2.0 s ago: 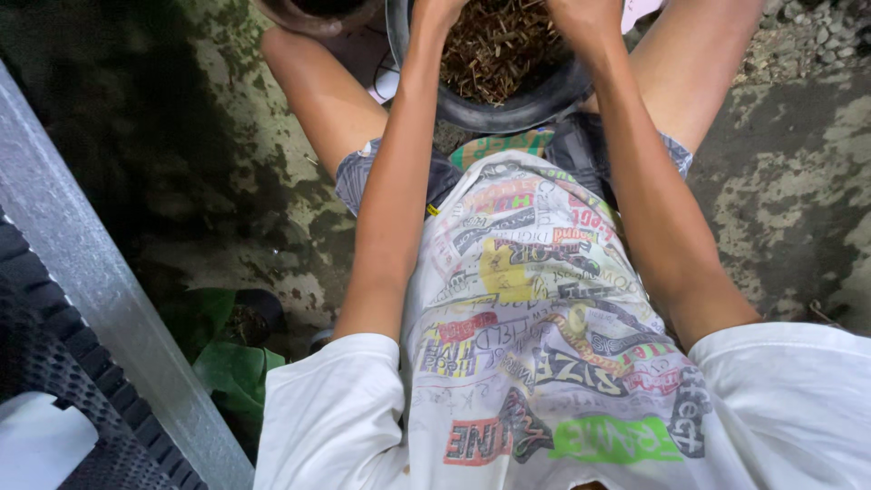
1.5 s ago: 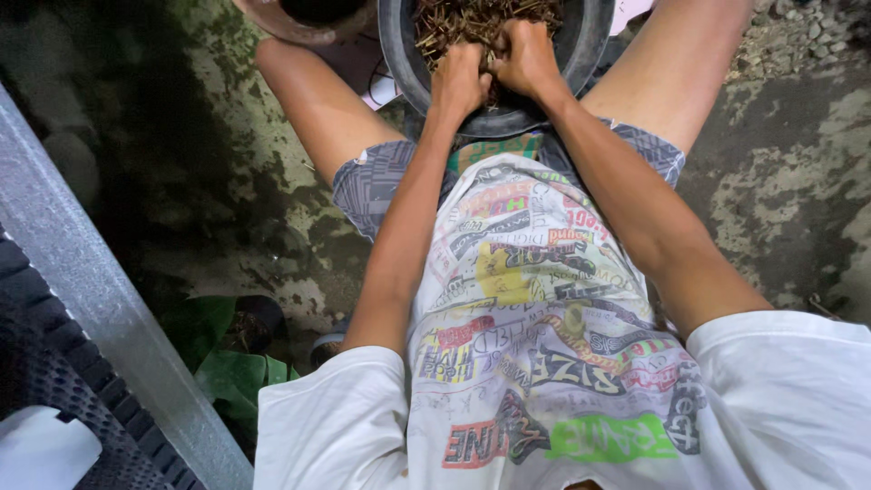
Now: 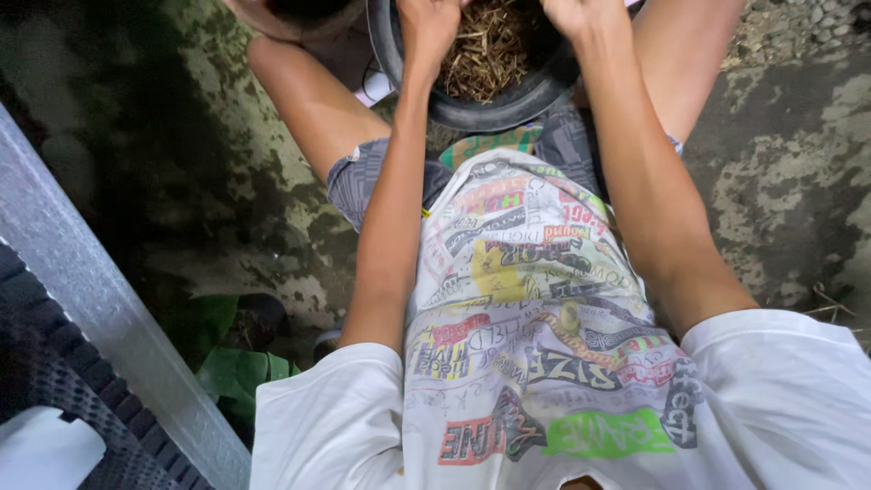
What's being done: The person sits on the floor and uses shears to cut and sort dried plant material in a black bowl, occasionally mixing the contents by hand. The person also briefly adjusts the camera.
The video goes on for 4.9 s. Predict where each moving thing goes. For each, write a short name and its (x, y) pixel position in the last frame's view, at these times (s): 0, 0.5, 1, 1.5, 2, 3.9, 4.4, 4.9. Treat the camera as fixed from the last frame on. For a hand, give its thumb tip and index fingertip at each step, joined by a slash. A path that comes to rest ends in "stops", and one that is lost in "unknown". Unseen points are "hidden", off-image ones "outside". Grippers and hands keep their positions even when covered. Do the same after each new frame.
chopped dried plant material: hidden (471, 63) (466, 43) (471, 27) (470, 34) (463, 10) (463, 10) (467, 2)

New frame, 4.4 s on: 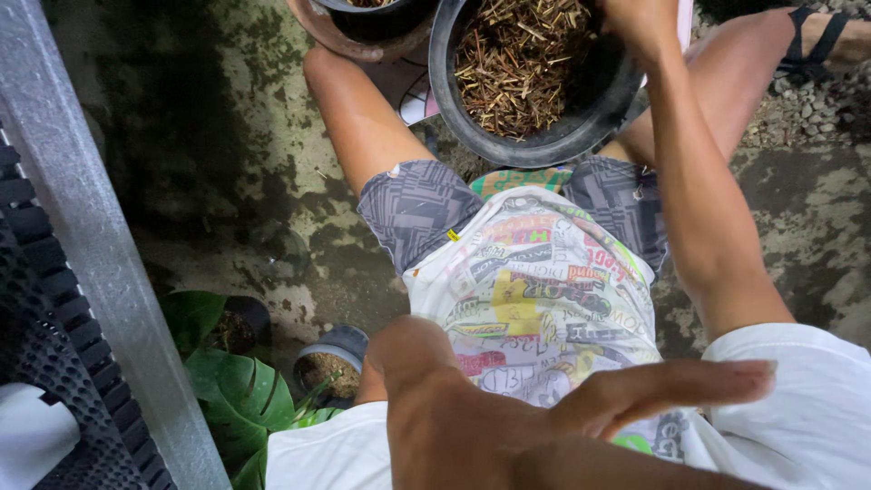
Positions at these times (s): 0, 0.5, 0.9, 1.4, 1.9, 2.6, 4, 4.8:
left hand: outside/(573, 483) outside/(667, 489) outside outside unknown
right hand: (583, 33)/(596, 25) (567, 62)/(578, 24) (563, 66)/(564, 71) (576, 69)/(568, 71) (565, 72)/(569, 60) (560, 90)/(546, 61) (569, 84)/(566, 71) (573, 106)/(561, 94)

